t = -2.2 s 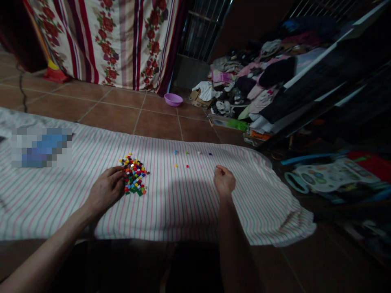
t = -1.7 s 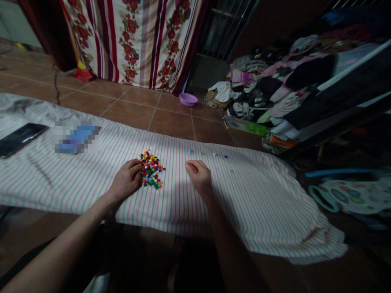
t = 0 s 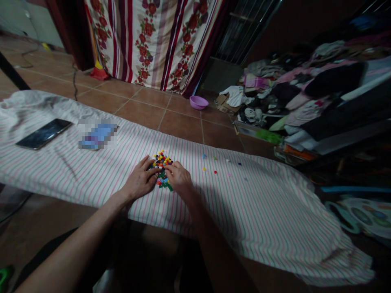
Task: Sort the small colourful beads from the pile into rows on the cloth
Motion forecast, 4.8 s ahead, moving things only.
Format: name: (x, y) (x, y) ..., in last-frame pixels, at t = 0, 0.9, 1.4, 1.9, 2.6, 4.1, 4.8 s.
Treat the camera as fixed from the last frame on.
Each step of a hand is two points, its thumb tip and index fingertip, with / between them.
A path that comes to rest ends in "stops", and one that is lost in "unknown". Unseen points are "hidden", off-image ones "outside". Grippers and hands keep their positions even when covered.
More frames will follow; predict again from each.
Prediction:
black bead: hidden hidden (179, 171) (206, 184) (205, 189) stops
right hand: (166, 170)/(163, 170) (164, 167)/(162, 167) (179, 175)/(181, 174) (210, 188)/(210, 187) (209, 193)/(208, 193) (163, 162)/(160, 159) (174, 167)/(169, 164)

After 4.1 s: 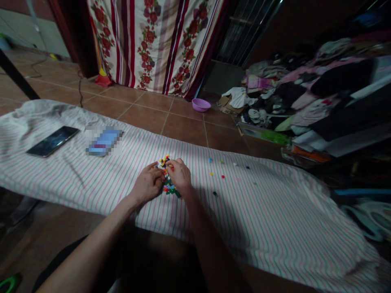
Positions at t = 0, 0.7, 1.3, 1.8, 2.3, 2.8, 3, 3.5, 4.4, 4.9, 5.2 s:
dark grey bead: hidden hidden hidden (192, 188) (216, 194) (229, 195) (227, 195) (227, 196) (254, 187) (252, 189) (248, 191)
right hand: (169, 167)/(165, 165) (180, 172)/(175, 169) (183, 177)/(179, 175) (197, 190)/(192, 189) (222, 197)/(218, 197) (235, 201)/(229, 198) (234, 200)/(229, 198) (233, 201)/(228, 198) (259, 189)/(256, 186) (256, 192)/(251, 188) (253, 196)/(246, 191)

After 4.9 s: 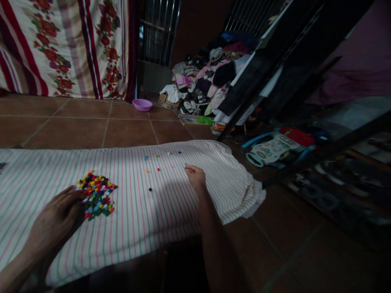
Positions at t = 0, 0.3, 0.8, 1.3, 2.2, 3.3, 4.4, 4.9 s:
dark grey bead: (186, 168) (183, 171) (169, 181) (165, 184) (170, 183) (173, 182) (166, 183) hidden
left hand: (79, 202)/(85, 197) (78, 201)/(85, 197) (81, 199)/(87, 196) (80, 200)/(86, 195) (77, 201)/(83, 197) (79, 199)/(85, 195) (68, 204)/(77, 200) (62, 205)/(73, 201)
right hand: (187, 170)/(184, 168) (186, 174)/(181, 172) (173, 183)/(166, 182) (170, 186)/(163, 185) (185, 178)/(179, 177) (178, 184)/(172, 183) (169, 187)/(166, 184) (161, 185)/(159, 185)

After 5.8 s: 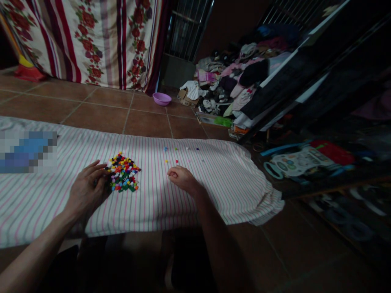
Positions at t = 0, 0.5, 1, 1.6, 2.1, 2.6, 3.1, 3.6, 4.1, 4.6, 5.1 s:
left hand: (104, 176)/(109, 175) (103, 175)/(108, 174) (104, 175)/(109, 174) (104, 175)/(109, 174) (103, 175)/(110, 174) (101, 172)/(108, 170) (94, 170)/(102, 170) (98, 173)/(107, 170) (102, 173)/(110, 169) (98, 172)/(107, 170) (98, 171)/(105, 170)
right hand: (173, 177)/(167, 178) (188, 176)/(185, 173) (184, 178)/(181, 178) (183, 178)/(180, 177) (175, 167)/(172, 167) (132, 166)/(127, 167) (128, 164)/(124, 166) (124, 166)/(120, 166) (120, 167)/(118, 166) (121, 165)/(117, 165) (127, 166)/(123, 165)

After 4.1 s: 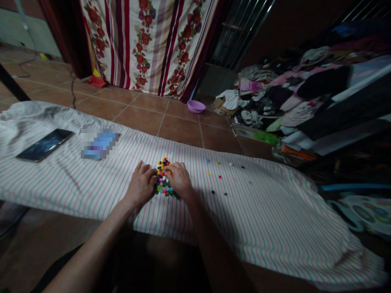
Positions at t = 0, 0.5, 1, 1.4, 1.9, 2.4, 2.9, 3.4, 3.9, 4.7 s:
light grey bead: hidden (164, 168) (171, 169) (199, 167) (257, 184) (252, 187) stops
right hand: (165, 172)/(163, 170) (168, 170)/(164, 171) (174, 173)/(170, 172) (200, 169)/(197, 168) (262, 186)/(258, 182) (258, 191)/(253, 186) (259, 189)/(255, 184) (197, 170)/(190, 168) (175, 170)/(168, 169) (172, 167)/(168, 164)

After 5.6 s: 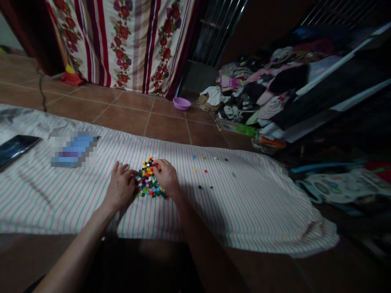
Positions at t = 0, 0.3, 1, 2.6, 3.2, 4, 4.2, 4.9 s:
brown bead: (152, 165) (154, 168) (191, 172) (226, 190) stops
right hand: (155, 168)/(151, 166) (156, 171)/(151, 169) (192, 176)/(188, 175) (228, 193)/(223, 190) (202, 180)/(198, 180) (164, 183)/(155, 186) (164, 181)/(154, 178) (171, 184)/(162, 189)

